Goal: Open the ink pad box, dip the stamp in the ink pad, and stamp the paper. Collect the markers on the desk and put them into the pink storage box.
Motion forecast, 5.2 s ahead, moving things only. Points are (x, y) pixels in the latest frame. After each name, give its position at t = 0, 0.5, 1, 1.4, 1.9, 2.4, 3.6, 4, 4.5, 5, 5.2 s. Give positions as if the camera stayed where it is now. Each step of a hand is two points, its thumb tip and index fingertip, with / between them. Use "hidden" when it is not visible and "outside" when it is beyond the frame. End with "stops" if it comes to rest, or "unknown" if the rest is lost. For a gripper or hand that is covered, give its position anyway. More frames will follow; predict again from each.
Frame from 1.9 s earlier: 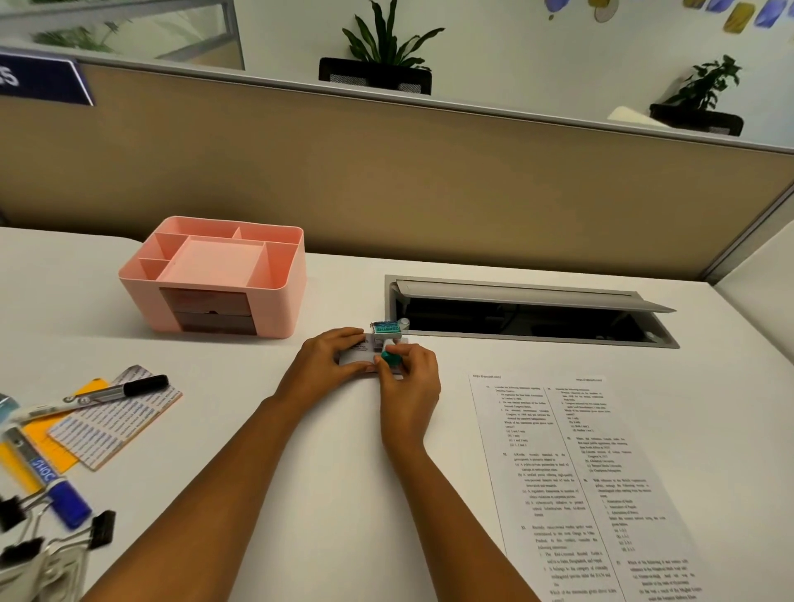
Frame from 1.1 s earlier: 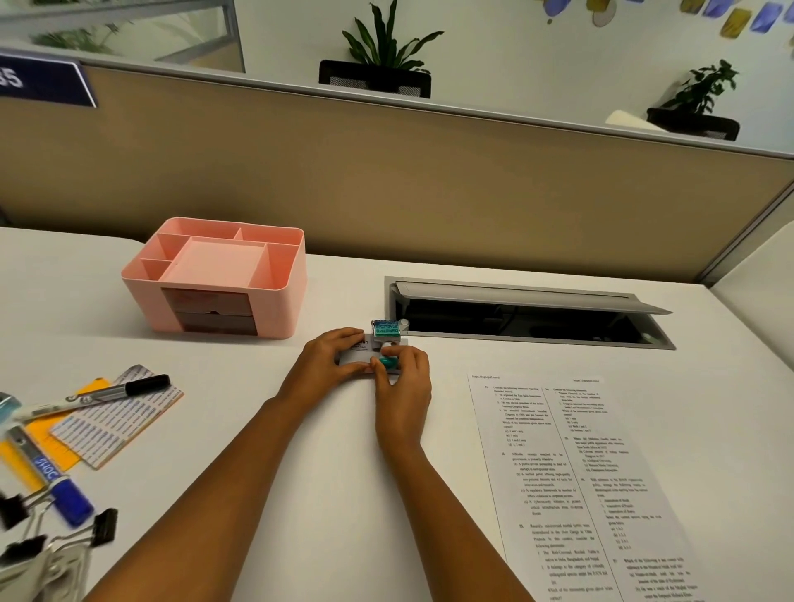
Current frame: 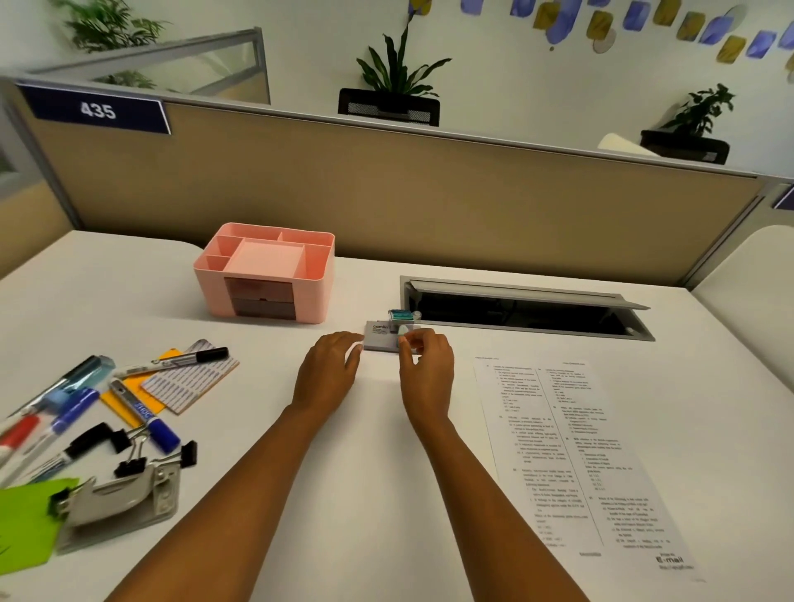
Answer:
dark blue capped marker: (144, 416) (144, 416) (144, 416) (159, 391) (133, 335) (136, 356) (198, 365) (171, 357) (214, 346) (178, 326) (183, 328)
black capped marker: (176, 362) (176, 362) (176, 362) (192, 357) (202, 357) (225, 349) (225, 390) (195, 391) (225, 379) (192, 363) (196, 366)
black capped marker: (52, 389) (52, 389) (52, 389) (52, 389) (52, 389) (52, 389) (54, 381) (153, 371) (198, 385) (169, 376) (172, 380)
white marker with blue cap: (52, 432) (52, 432) (52, 432) (52, 432) (52, 432) (52, 432) (52, 432) (52, 432) (64, 419) (131, 345) (138, 336)
left hand: (360, 345)/(357, 330) (246, 377)/(257, 364) (132, 418)/(169, 402) (145, 395)/(165, 376) (121, 337)/(135, 321) (128, 336)/(129, 323) (23, 394)/(35, 379) (133, 388)/(125, 364) (60, 425)/(58, 407) (131, 325)/(153, 315) (133, 316)/(148, 303)
right hand: (403, 336)/(411, 332) (286, 376)/(296, 368) (184, 394)/(194, 382) (197, 363)/(206, 337) (206, 355)/(217, 342) (201, 304)/(201, 302) (179, 361)/(183, 361) (133, 345)/(144, 363) (194, 333)/(184, 344) (145, 324)/(142, 320) (143, 331)/(142, 324)

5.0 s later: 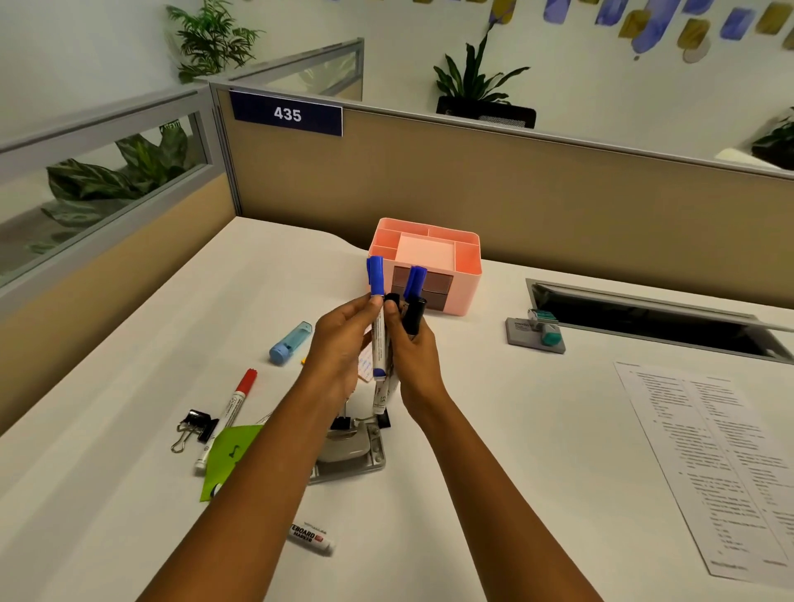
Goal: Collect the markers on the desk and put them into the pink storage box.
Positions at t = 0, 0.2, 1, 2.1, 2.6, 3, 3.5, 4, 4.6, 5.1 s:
dark blue capped marker: (407, 304) (405, 307) (380, 314) (391, 289) (392, 274) (395, 254) (403, 216) (390, 233) stops
black capped marker: (402, 339) (400, 341) (388, 332) (395, 291) (394, 272) (396, 252) (403, 216) (387, 233) stops
black capped marker: (388, 348) (385, 351) (377, 328) (388, 291) (388, 272) (391, 251) (398, 216) (384, 232) stops
white marker with blue cap: (377, 317) (378, 310) (371, 317) (387, 281) (382, 267) (387, 243) (397, 211) (386, 220) stops
red capped marker: (227, 420) (227, 420) (227, 420) (227, 420) (227, 420) (227, 420) (227, 420) (227, 420) (227, 420) (233, 403)
left hand: (381, 300)/(388, 293) (382, 292)/(385, 282) (396, 312)/(404, 313) (396, 302)/(387, 280) (398, 292)/(391, 271) (400, 280)/(390, 257) (387, 272)/(380, 249) (385, 273)/(379, 250) (327, 317)/(334, 305) (254, 379)/(252, 354)
right hand: (387, 300)/(378, 297) (382, 306)/(371, 300) (396, 293)/(403, 292) (371, 274)/(381, 229) (386, 272)/(382, 264) (397, 243)/(392, 230) (402, 208)/(404, 200) (382, 212)/(383, 206) (364, 286)/(369, 288) (280, 437)/(293, 424)

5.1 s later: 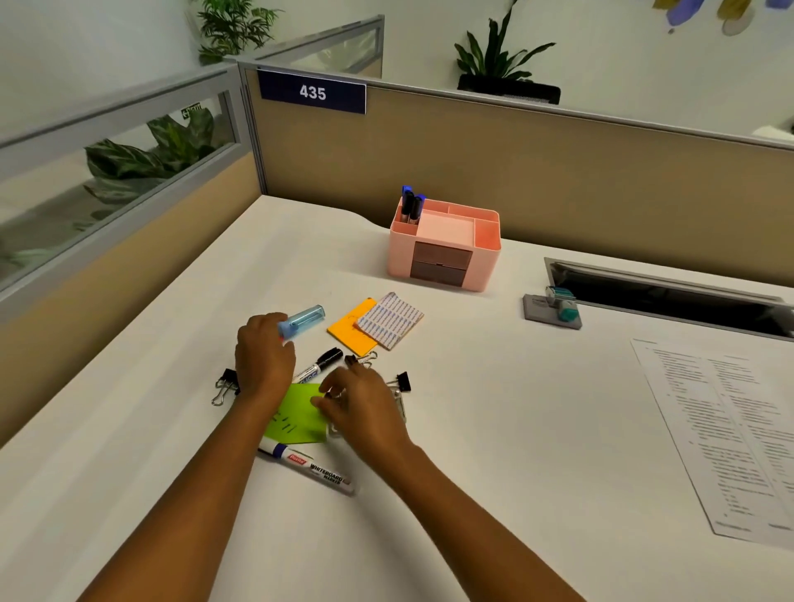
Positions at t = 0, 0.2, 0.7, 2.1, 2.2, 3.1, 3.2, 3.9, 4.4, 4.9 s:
red capped marker: (268, 359) (266, 360) (289, 342) (363, 306) (367, 303) (388, 290) (387, 286) (367, 249) (373, 251) (385, 247)
blue and white whiteboard marker: (304, 464) (293, 460) (348, 390) (447, 286) (447, 277) (413, 264) (413, 256) (421, 195) (399, 208) (399, 208)
black capped marker: (311, 370) (311, 370) (311, 370) (406, 311) (407, 320) (400, 323) (397, 317) (374, 273) (380, 271) (392, 261)
left hand: (286, 341)/(283, 319) (281, 354)/(270, 336) (304, 333)/(305, 319) (396, 277)/(405, 269) (390, 262)/(395, 257) (400, 265)/(419, 268) (401, 264)/(417, 268) (387, 239)/(391, 230) (392, 242)/(396, 230) (404, 241)/(409, 232)
right hand: (311, 391)/(322, 381) (282, 477)/(304, 442) (343, 408)/(352, 397) (429, 269)/(433, 258) (432, 265)/(429, 260) (393, 256)/(389, 251) (398, 248)/(391, 246) (413, 200)/(429, 180) (391, 183)/(398, 162) (383, 221)/(378, 202)

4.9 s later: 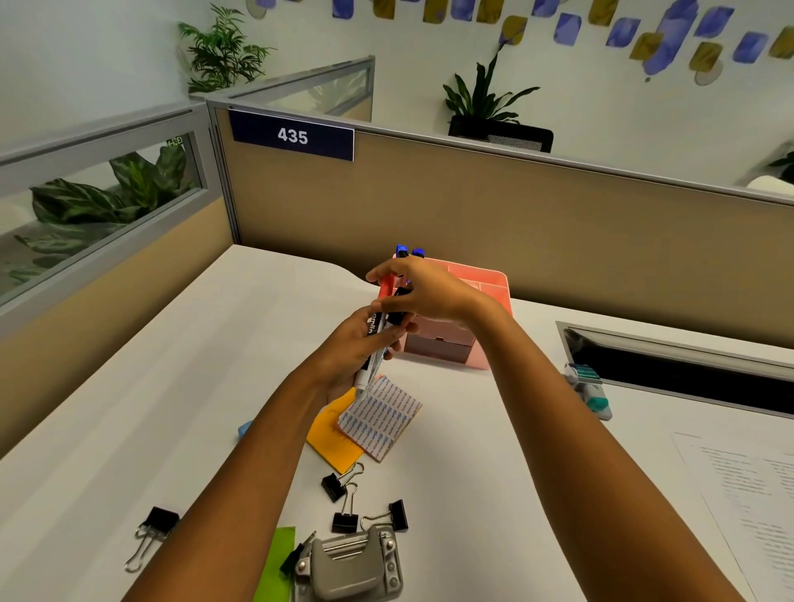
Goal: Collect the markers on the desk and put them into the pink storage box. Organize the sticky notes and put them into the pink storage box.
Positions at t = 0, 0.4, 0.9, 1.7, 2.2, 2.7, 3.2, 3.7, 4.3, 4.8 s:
red capped marker: (375, 330) (382, 329) (407, 262) (410, 294) stops
black capped marker: (383, 341) (389, 340) (412, 271) (405, 280) hidden hidden hidden hidden hidden hidden
orange sticky note pad: (335, 434) (335, 434) (335, 434) (335, 434) (348, 434) (347, 437) (362, 446) (389, 543) (454, 577) outside
sticky note pad with printed backing: (380, 417) (380, 417) (380, 417) (380, 417) (377, 417) (392, 422) (426, 418) (425, 468) (458, 502) (475, 533)
green sticky note pad: (274, 566) (274, 566) (274, 566) (274, 566) (274, 566) (274, 566) (274, 566) (274, 566) (274, 566) (229, 590)
left hand: (400, 326)/(406, 311) (403, 331)/(398, 297) (368, 338)/(367, 317) (348, 386)/(342, 361) (356, 424)/(337, 380) (355, 429)/(332, 388) (352, 381)/(345, 380) (368, 425)/(387, 431) (309, 513)/(308, 475) outside/(265, 511)
right hand: (373, 301)/(367, 273) (392, 304)/(392, 290) (415, 240)/(416, 232) (424, 261)/(422, 256) (371, 418)/(403, 370) (399, 415)/(415, 390) (442, 386)/(445, 363) (442, 406)/(447, 400) (464, 452)/(478, 437) (480, 478)/(489, 472)

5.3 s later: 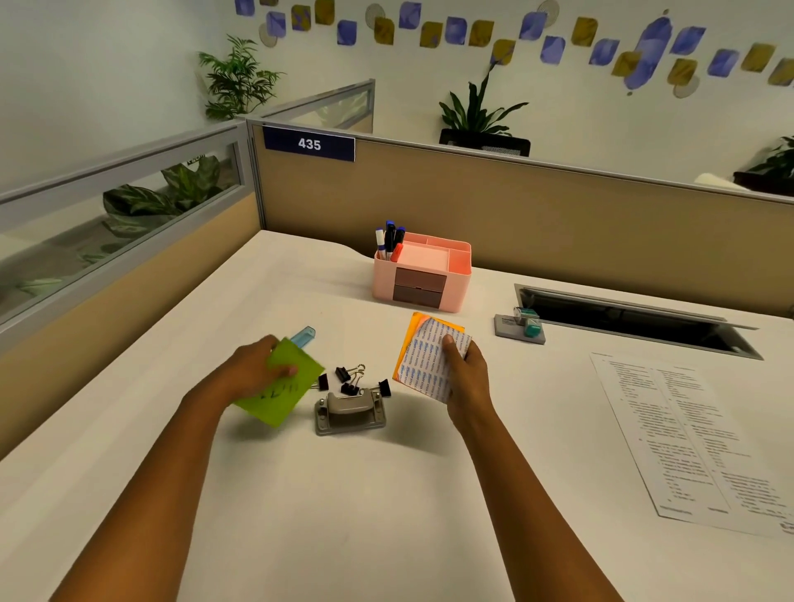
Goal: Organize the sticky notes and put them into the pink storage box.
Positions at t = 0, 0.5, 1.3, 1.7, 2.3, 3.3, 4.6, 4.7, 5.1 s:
orange sticky note pad: (419, 353) (432, 337) (432, 365) (435, 370) (437, 341) (432, 305) (443, 243) (444, 242) (450, 242)
sticky note pad with printed backing: (433, 360) (446, 344) (434, 369) (436, 375) (438, 346) (434, 310) (446, 246) stops
green sticky note pad: (280, 382) (378, 347) (418, 345) (438, 344) hidden hidden hidden (444, 240) (451, 239)
left hand: (299, 364)/(285, 348) (366, 320)/(361, 317) (413, 342)/(416, 336) (416, 359)/(416, 346) (412, 328)/(410, 319) (403, 307)/(401, 303) (407, 317)/(406, 301) stops
right hand: (446, 337)/(441, 339) (465, 324)/(458, 323) (454, 350)/(457, 333) (447, 372)/(449, 355) (457, 335)/(456, 314) (450, 315)/(457, 297) (451, 243)/(451, 239) (449, 244)/(451, 238) (463, 238)/(463, 235)

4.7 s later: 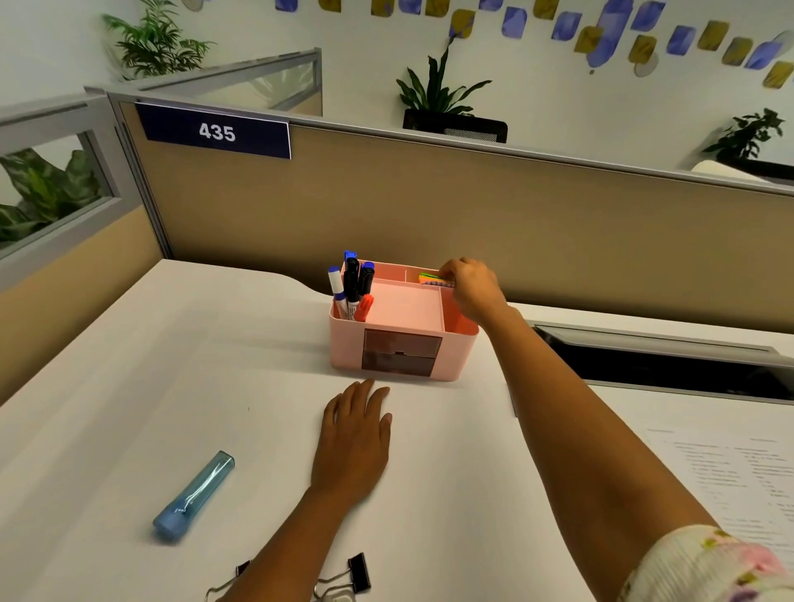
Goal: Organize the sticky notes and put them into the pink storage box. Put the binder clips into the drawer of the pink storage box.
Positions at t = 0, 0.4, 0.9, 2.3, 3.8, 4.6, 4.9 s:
black binder clip: (355, 573) (355, 573) (355, 573) (387, 522) (413, 494) (398, 390) (396, 387)
black binder clip: (296, 592) (296, 592) (296, 592) (292, 551) (410, 513) (397, 395) (395, 392)
black binder clip: (284, 575) (284, 575) (284, 575) (300, 541) (408, 516) (398, 392) (395, 388)
left hand: (387, 409)/(384, 377) (382, 412)/(384, 384) (331, 452)/(346, 435) (325, 545)/(312, 509) (404, 469)/(405, 452) (398, 345)/(404, 312) (393, 343)/(400, 313)
right hand: (441, 281)/(442, 270) (463, 277)/(462, 270) (439, 379)/(432, 366) (383, 537)/(382, 508) (421, 451)/(398, 453) (399, 360)/(384, 354) (401, 358)/(383, 351)

